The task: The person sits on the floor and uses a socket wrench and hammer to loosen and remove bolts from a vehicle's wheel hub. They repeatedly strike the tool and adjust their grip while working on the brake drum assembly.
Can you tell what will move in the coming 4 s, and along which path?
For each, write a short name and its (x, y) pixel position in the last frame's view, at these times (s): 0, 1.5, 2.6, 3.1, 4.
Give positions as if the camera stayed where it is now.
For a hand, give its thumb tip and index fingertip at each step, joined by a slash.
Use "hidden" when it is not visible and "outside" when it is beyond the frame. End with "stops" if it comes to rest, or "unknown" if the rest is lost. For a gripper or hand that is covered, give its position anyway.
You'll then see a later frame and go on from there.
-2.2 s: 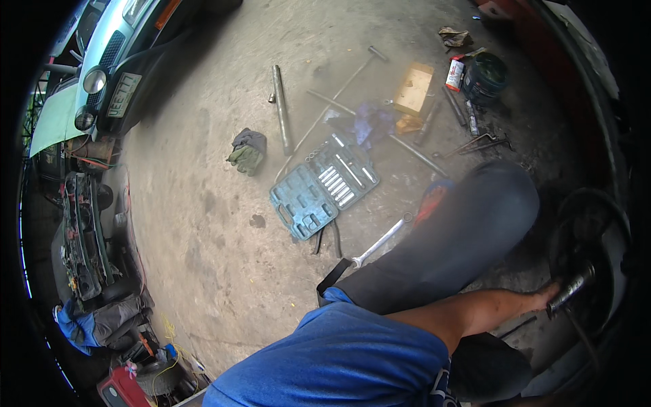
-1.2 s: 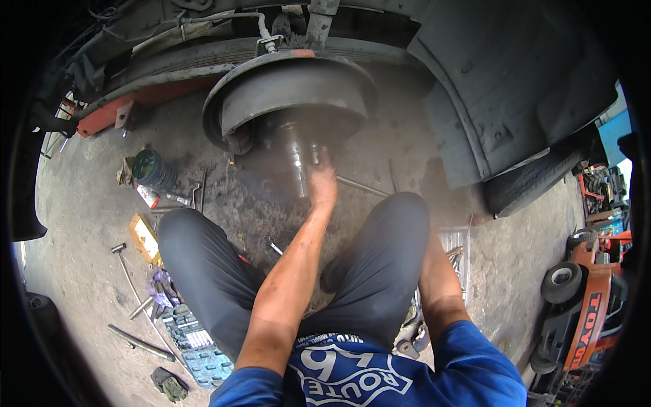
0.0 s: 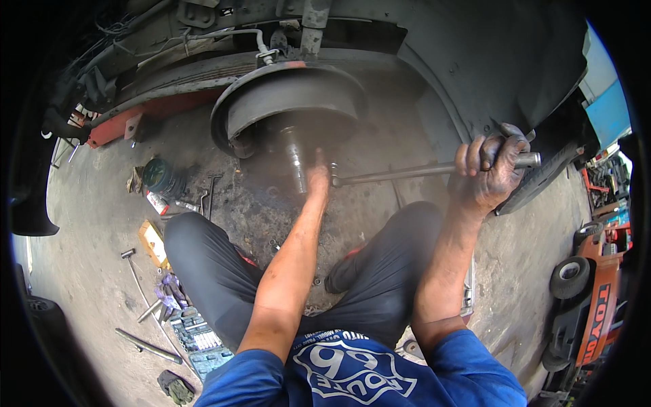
long steel socket wrench (breaker bar): (432, 170) (367, 151) (391, 173) stops
left hand: (319, 147)/(325, 161) (304, 155)/(313, 151) (297, 151)/(314, 152) (301, 149)/(312, 149) (306, 146)/(310, 147)
right hand: (527, 145)/(506, 126) (430, 80)/(418, 59) (406, 125)/(404, 127) (401, 124)/(401, 131) (397, 123)/(397, 132)

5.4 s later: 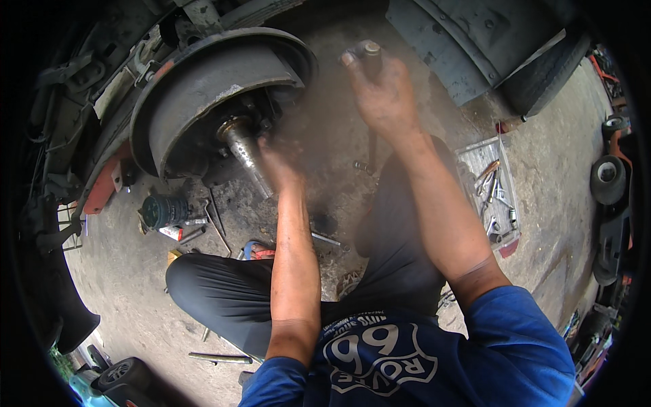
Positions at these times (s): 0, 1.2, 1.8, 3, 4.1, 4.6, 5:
right hand: (347, 58)/(353, 67) (344, 60)/(350, 67) (341, 60)/(346, 66) (342, 61)/(345, 67) stops

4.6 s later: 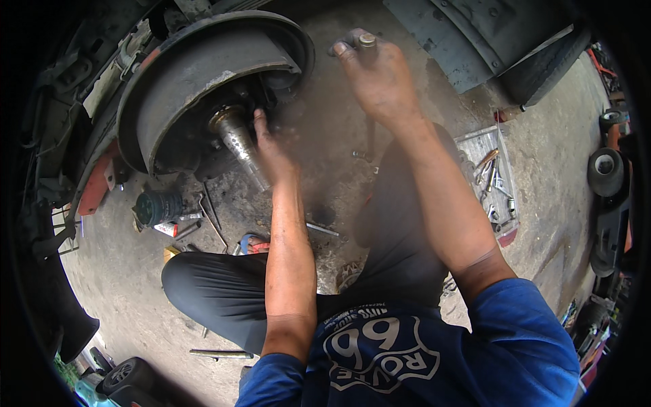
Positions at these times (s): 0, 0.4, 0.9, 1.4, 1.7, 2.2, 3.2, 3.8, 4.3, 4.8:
long steel socket wrench (breaker bar): (369, 118) (370, 119) (369, 118) (366, 117) (366, 117) (364, 117) (348, 143) (311, 194) (315, 195) (315, 199)
left hand: (254, 118)/(264, 112) (257, 118)/(271, 114) (252, 116)/(261, 109) (251, 116)/(258, 108) (252, 119)/(261, 110) (254, 132)/(269, 130) (231, 295)/(231, 297) (214, 292)/(215, 294) (245, 255)/(245, 255) (197, 214)/(197, 214)
right hand: (339, 48)/(341, 53) (342, 48)/(339, 50) (338, 48)/(340, 53) (335, 49)/(336, 52) (333, 48)/(337, 54) (333, 45)/(336, 52) (332, 115)/(338, 112) (309, 209)/(305, 205) (314, 213)/(310, 208) (317, 215)/(306, 211)

